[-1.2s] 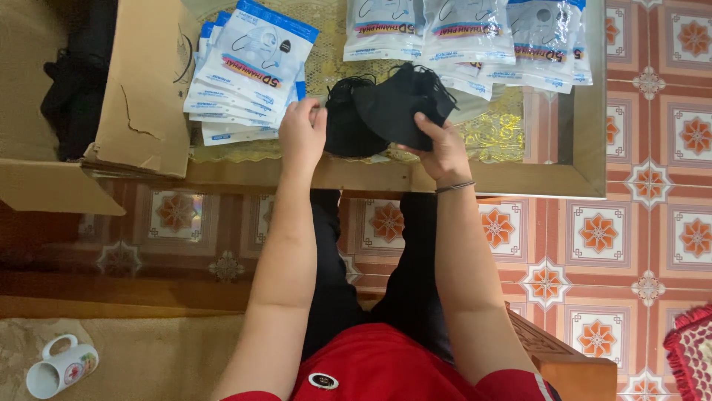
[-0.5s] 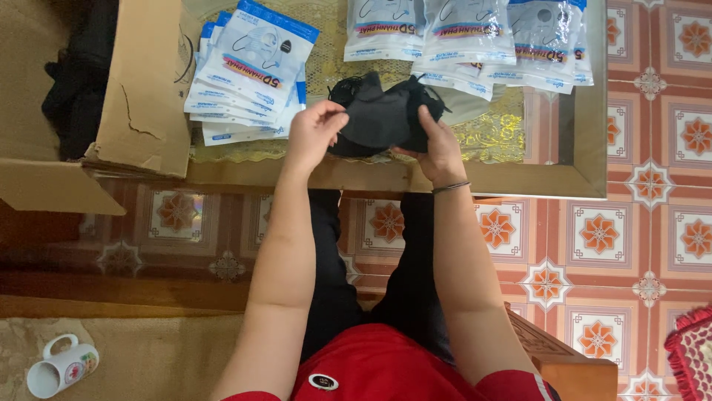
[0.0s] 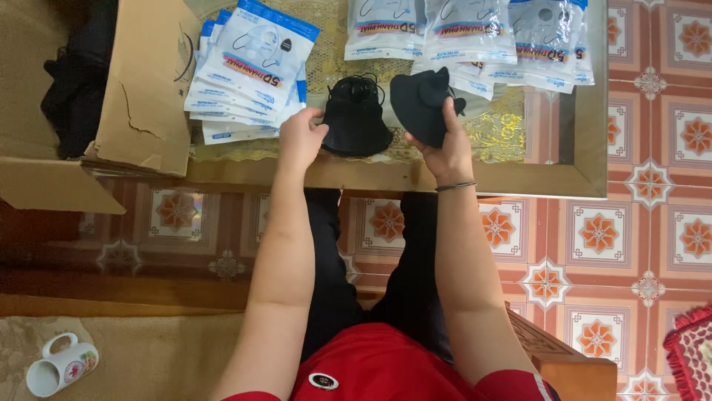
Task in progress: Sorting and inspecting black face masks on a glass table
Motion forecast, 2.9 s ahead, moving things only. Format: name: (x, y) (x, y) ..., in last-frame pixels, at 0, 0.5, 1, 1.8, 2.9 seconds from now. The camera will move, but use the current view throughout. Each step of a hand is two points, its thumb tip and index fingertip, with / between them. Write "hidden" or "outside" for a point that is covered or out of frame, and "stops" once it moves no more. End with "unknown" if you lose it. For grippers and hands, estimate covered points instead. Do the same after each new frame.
bunch of black face masks: (423, 106) (416, 107) (406, 111) (408, 113) (432, 98)
single black face mask: hidden hidden hidden (384, 119) (358, 124)
left hand: (326, 126)/(323, 116) (336, 118)/(345, 112) (346, 104)/(349, 90) (372, 116)/(366, 102) (325, 130)/(326, 120)
right hand: (451, 95)/(433, 103) (428, 118)/(425, 114) (422, 113)/(414, 111) (407, 115)/(404, 114) (444, 103)/(438, 99)

